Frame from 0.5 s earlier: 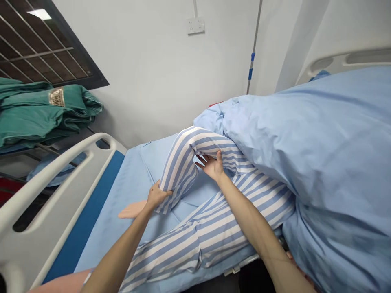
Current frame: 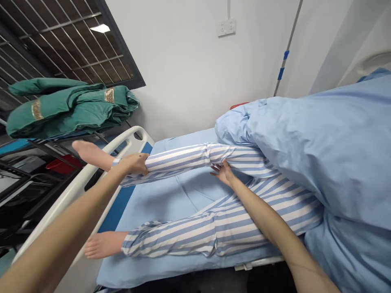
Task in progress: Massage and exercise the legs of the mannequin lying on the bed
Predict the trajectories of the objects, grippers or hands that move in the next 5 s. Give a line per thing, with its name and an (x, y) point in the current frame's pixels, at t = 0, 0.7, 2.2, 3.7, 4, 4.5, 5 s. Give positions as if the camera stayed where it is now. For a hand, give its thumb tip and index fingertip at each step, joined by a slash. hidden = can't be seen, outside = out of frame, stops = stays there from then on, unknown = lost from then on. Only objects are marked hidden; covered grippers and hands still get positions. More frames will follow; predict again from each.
mannequin's right leg in striped pajamas: (205, 155) (208, 151) (204, 161) (204, 158) (201, 173) (200, 179) (197, 179)
left hand: (145, 173)/(147, 163) (162, 181)/(161, 171) (140, 171)/(144, 161) (155, 179)/(156, 169) (155, 185)/(160, 177) (160, 187)/(165, 179) (161, 251)/(167, 223)
right hand: (224, 158)/(216, 161) (224, 153)/(216, 157) (220, 160)/(211, 163) (225, 157)/(218, 162) (212, 181)/(214, 181) (215, 190)/(218, 195) (208, 206)/(213, 202)

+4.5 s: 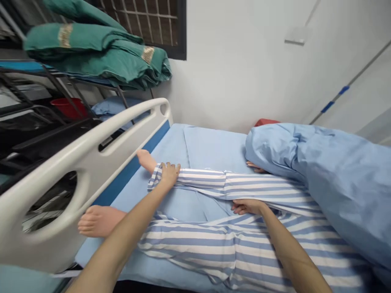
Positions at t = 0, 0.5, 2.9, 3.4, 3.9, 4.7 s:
mannequin's left leg in striped pajamas: (233, 251) (231, 255) (307, 241) (262, 250) (289, 247) (319, 255)
left hand: (173, 174)/(179, 166) (160, 249)/(173, 218) (207, 239)/(210, 214) unknown
right hand: (233, 200)/(233, 207) (233, 221)/(235, 217) outside/(374, 286) outside/(318, 272) outside/(350, 276) outside/(366, 273)

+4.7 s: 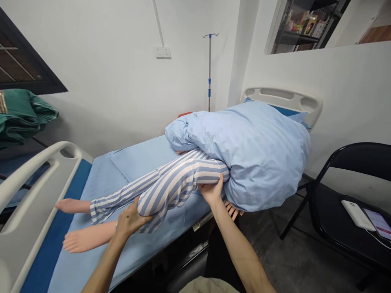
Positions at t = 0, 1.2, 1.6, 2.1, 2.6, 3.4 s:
mannequin's left leg in striped pajamas: (188, 177) (186, 181) (188, 171) (182, 186) (171, 203) (172, 210)
left hand: (149, 213)/(143, 198) (133, 223)/(131, 207) (162, 214)/(155, 198) (107, 240)/(112, 222) (90, 247)/(105, 229) (126, 245)/(130, 225)
right hand: (221, 174)/(208, 171) (216, 177)/(206, 178) (220, 172)/(209, 173) (217, 178)/(209, 179) (200, 191)/(196, 192) (142, 218)/(143, 213)

